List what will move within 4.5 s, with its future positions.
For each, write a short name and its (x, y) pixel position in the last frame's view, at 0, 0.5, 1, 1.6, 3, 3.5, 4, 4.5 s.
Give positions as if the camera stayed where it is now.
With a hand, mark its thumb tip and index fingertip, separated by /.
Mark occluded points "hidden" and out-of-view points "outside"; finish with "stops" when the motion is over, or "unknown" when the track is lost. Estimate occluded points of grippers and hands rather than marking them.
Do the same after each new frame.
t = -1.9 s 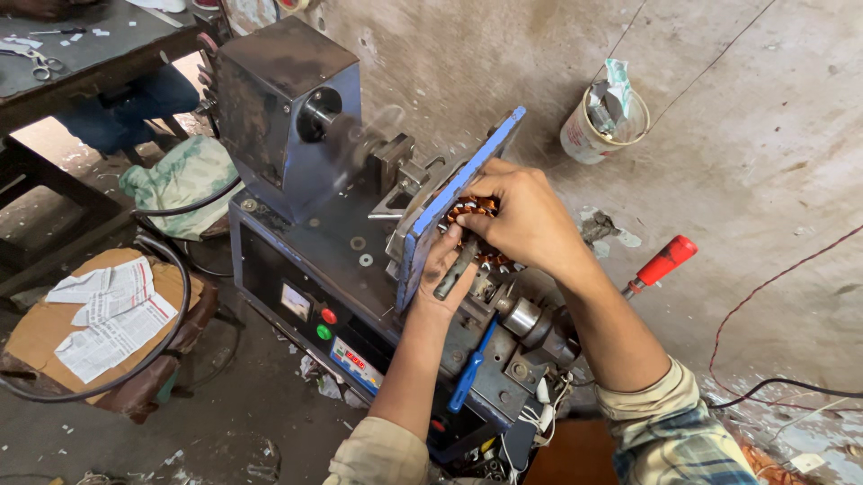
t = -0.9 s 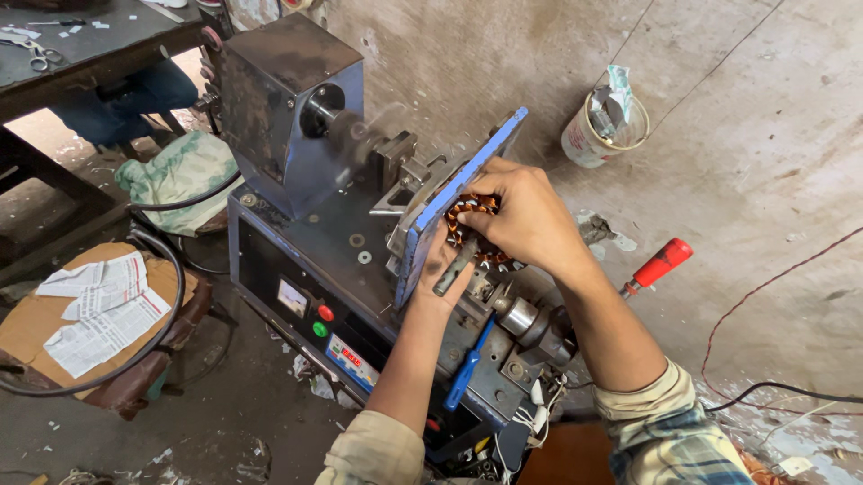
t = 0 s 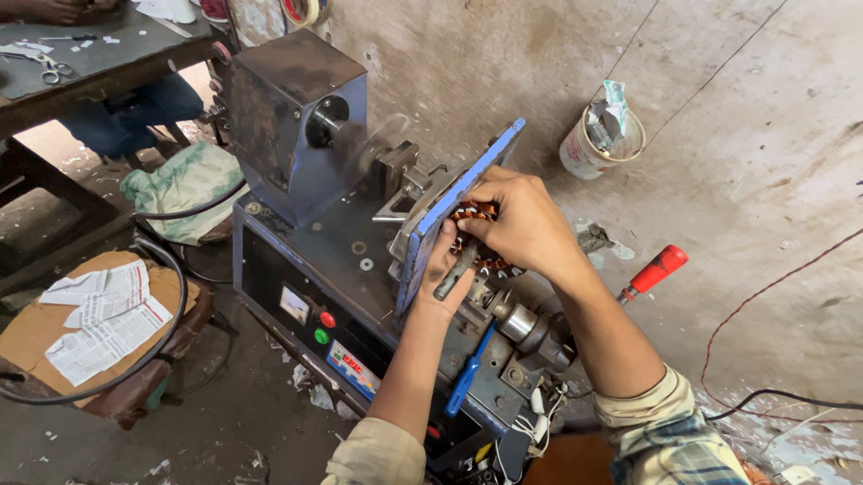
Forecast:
copper-wound fan stator with steel shaft: (479, 238) (478, 239) (472, 240) (478, 244) (482, 240) (491, 241) (490, 249) (526, 267)
left hand: (447, 221)/(456, 201) (459, 231)/(466, 206) (432, 337)/(454, 314) (391, 27)/(393, 31) (485, 261)/(441, 227) (488, 273)/(458, 230) (488, 272)/(465, 223) (502, 261)/(507, 233)
right hand: (466, 223)/(452, 199) (466, 224)/(451, 201) (457, 228)/(444, 198) (462, 234)/(442, 200) (471, 228)/(456, 198) (486, 246)/(488, 200) (483, 239)/(480, 222) (524, 253)/(520, 235)

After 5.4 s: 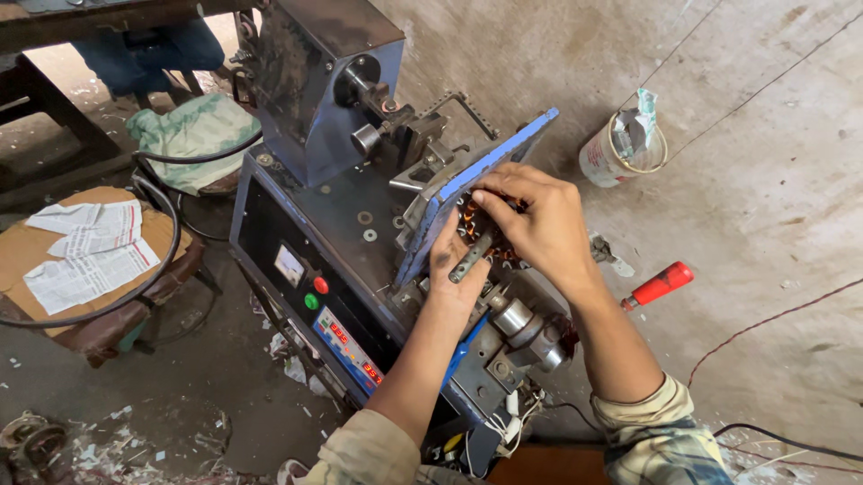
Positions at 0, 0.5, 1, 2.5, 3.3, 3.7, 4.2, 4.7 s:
left hand: (449, 213)/(468, 186) (450, 216)/(465, 192) (335, 351)/(315, 328) (463, 199)/(472, 184) (466, 196)/(472, 179) (472, 204)/(480, 182) (466, 198)/(471, 180) (462, 201)/(472, 182)
right hand: (479, 195)/(480, 178) (475, 189)/(474, 170) (476, 190)/(477, 174) (484, 180)/(480, 166) stops

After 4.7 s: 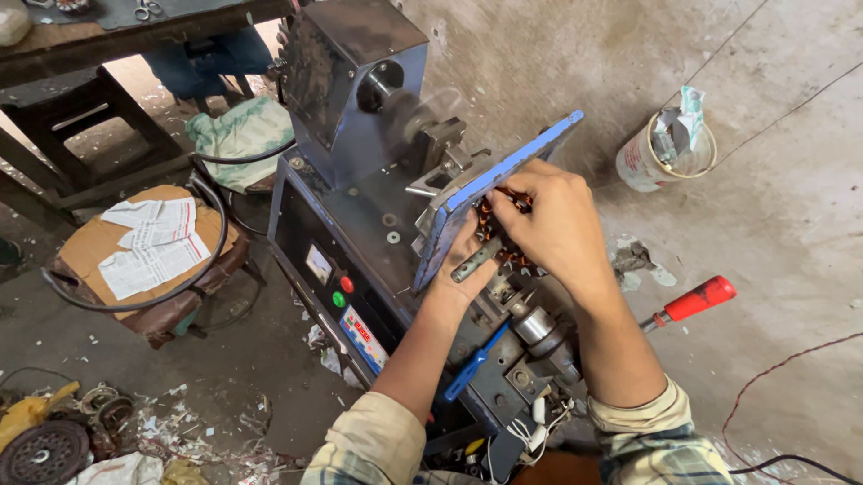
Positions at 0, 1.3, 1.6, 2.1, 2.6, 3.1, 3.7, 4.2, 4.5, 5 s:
copper-wound fan stator with steel shaft: (506, 234) (483, 237) (475, 243) (485, 224) (479, 235) (481, 244) (486, 236) (501, 224) (494, 234) (471, 237)
left hand: (476, 210)/(489, 190) (471, 225)/(484, 200) (462, 227)/(480, 206) (471, 221)/(490, 201) (467, 226)/(484, 202) (468, 231)/(476, 204) (449, 233)/(480, 209) (454, 217)/(472, 208) (458, 213)/(478, 210) (456, 223)/(478, 218)
right hand: (495, 195)/(493, 180) (458, 198)/(447, 176) (450, 205)/(441, 184) (466, 187)/(455, 166) (463, 194)/(455, 174) (463, 211)/(458, 193) (459, 196)/(453, 175) (471, 191)/(461, 167) (465, 197)/(457, 172) (454, 201)/(438, 175)

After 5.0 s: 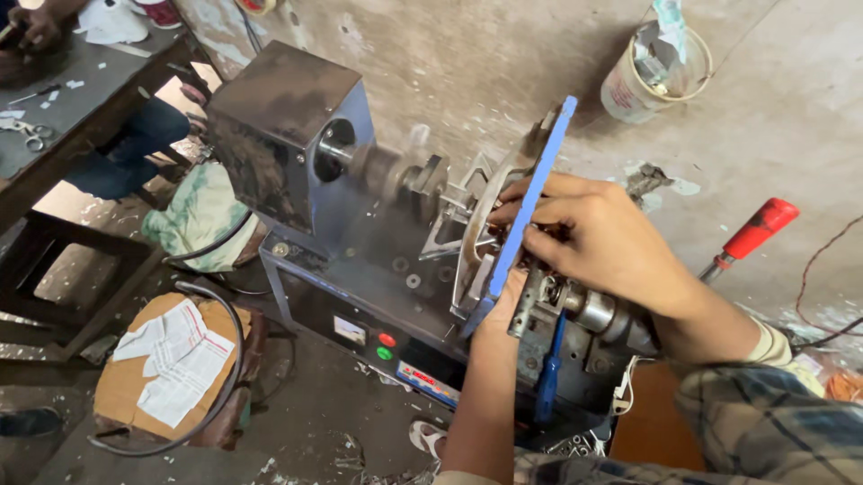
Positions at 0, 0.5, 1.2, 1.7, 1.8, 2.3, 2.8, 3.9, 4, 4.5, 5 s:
left hand: (508, 234)/(525, 216) (502, 238)/(517, 215) (507, 249)/(518, 218) (504, 257)/(509, 218) (503, 258)/(507, 217) (493, 254)/(494, 216) (500, 267)/(505, 214) (502, 260)/(520, 212) (501, 260)/(520, 212) (500, 249)/(520, 205) (501, 284)/(513, 211)
right hand: (527, 234)/(498, 215) (520, 237)/(492, 217) (523, 237)/(493, 215) (522, 236)/(500, 223) (521, 235)/(504, 226) (522, 236)/(510, 230) (520, 236)/(503, 224) (524, 234)/(500, 215) (525, 233)/(500, 213) (523, 224)/(500, 204) (521, 225)/(499, 204)

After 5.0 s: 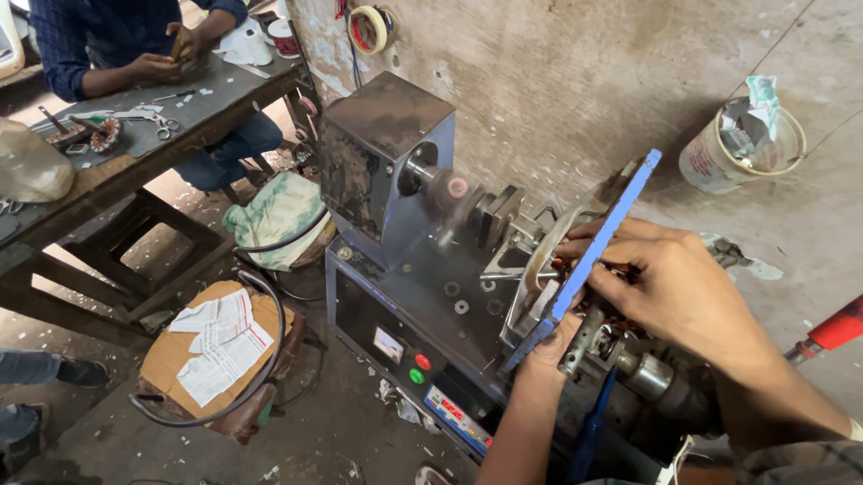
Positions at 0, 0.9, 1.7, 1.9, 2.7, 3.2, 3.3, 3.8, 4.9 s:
copper-wound fan stator with steel shaft: (607, 296) (599, 292) (613, 300) (609, 293) (607, 309) (614, 320) (614, 317) (624, 322) (634, 304)
left hand: (551, 331)/(574, 262) (528, 419)/(542, 401) (444, 233)/(461, 213) (469, 223)/(481, 198) (450, 282)/(398, 256) (626, 365)/(550, 314) (622, 344)/(547, 299) (634, 339)/(571, 293) (628, 334)/(600, 288)
right hand: (585, 271)/(565, 246) (582, 277)/(562, 260) (588, 275)/(572, 255) (584, 272)/(572, 247) (593, 274)/(578, 254) (595, 286)/(583, 268) (598, 288)/(585, 268) (618, 301)/(605, 268) (631, 311)/(645, 263)

